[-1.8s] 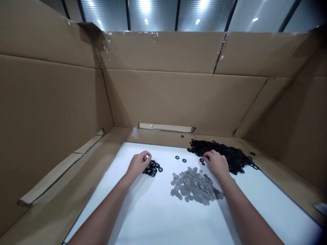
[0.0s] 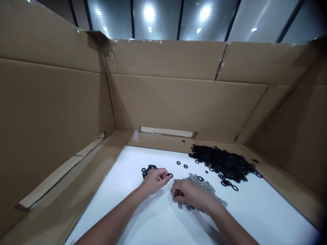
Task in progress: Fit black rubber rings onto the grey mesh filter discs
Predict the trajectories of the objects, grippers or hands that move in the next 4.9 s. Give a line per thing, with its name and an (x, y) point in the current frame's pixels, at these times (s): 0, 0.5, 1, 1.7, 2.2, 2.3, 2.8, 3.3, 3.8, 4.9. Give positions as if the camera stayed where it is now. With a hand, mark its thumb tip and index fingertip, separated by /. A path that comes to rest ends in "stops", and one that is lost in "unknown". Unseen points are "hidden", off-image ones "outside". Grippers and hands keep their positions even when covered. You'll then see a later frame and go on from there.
black rubber ring: (170, 176) (169, 174) (165, 173) (166, 176) (174, 149) (172, 143) (175, 138) (174, 138) (176, 141) (177, 140)
grey mesh filter disc: hidden hidden (175, 181) (180, 182) (181, 149) (183, 141) (177, 138) (175, 138) (176, 142) (177, 141)
left hand: (170, 177)/(168, 181) (169, 175)/(166, 179) (167, 173)/(163, 178) (165, 177)/(164, 181) (175, 150)/(171, 155) (174, 144)/(171, 149) (176, 140)/(177, 141) (175, 139)/(172, 139) (173, 140)/(172, 142) (172, 140)/(172, 142)

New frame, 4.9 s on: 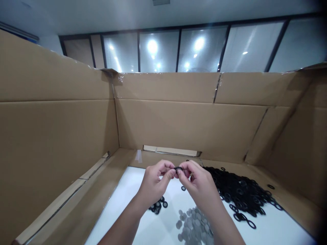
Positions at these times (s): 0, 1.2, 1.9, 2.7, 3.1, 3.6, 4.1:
right hand: (179, 170)/(181, 176) (178, 172)/(177, 176) (173, 172)/(174, 177) (174, 170)/(175, 175) (175, 176)/(177, 182) (176, 170)/(177, 173) (179, 174)/(180, 181)

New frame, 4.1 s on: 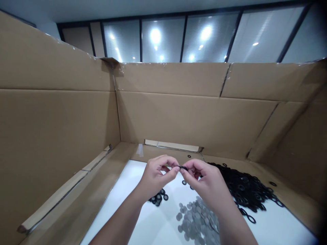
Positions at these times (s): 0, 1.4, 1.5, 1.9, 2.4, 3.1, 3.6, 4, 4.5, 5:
black rubber ring: (183, 168) (181, 165) (181, 165) (180, 162) (182, 165) (178, 163) (175, 168) stops
grey mesh filter disc: (183, 168) (181, 165) (181, 165) (180, 163) (182, 165) (178, 164) (175, 169) stops
right hand: (182, 169)/(183, 175) (181, 165)/(180, 168) (180, 165)/(180, 169) (179, 163)/(178, 167) (181, 166)/(182, 171) (179, 166)/(180, 166) (175, 172)/(173, 166) (175, 172)/(172, 165) (174, 169)/(177, 163) (174, 170)/(173, 162)

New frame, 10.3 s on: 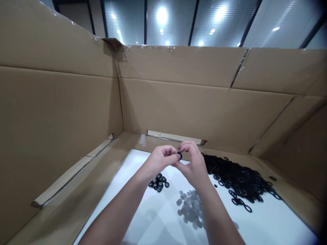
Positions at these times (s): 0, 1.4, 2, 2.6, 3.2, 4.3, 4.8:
black rubber ring: hidden (208, 193) (208, 193) (184, 193) (181, 191) (187, 172) (181, 151)
grey mesh filter disc: hidden hidden hidden hidden hidden (203, 182) (188, 153)
left hand: (182, 156)/(177, 159) (167, 148)/(167, 150) (174, 161)/(175, 163) (188, 196)/(186, 195) (185, 191)/(181, 189) (190, 172)/(187, 170) (184, 152)/(179, 154)
right hand: (175, 157)/(181, 152) (208, 190)/(205, 189) (209, 193)/(208, 194) (189, 194)/(188, 194) (207, 203)/(202, 201) (205, 181)/(203, 185) (193, 154)/(192, 153)

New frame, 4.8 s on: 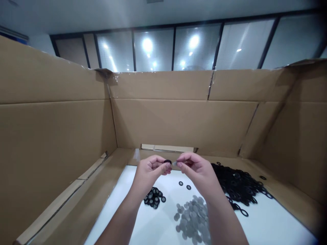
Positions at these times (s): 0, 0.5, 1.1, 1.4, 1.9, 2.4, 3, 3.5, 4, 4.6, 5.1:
black rubber ring: (168, 162) (168, 163) (165, 161) (167, 164) (167, 163) (169, 164) (173, 164) (174, 164) (174, 167) (174, 170) (172, 168)
grey mesh filter disc: (175, 163) (174, 165) (196, 190) (199, 195) (179, 165) (172, 164) (173, 165) (174, 166) (175, 169) (174, 171) (172, 168)
left hand: (171, 163)/(168, 165) (170, 165)/(168, 166) (167, 163)/(164, 166) (169, 166)/(166, 168) (171, 166)/(167, 169) (168, 164)/(171, 167) (172, 167)/(171, 166) (173, 169)/(173, 172) (170, 172)/(171, 176) (170, 174)/(171, 180) (169, 170)/(168, 171)
right hand: (178, 163)/(179, 162) (176, 163)/(175, 162) (198, 191)/(198, 195) (200, 198)/(200, 200) (180, 165)/(180, 164) (173, 165)/(173, 160) (173, 165)/(175, 167) (172, 165)/(175, 168) (173, 167)/(175, 172) (171, 169)/(175, 174) (171, 168)/(171, 172)

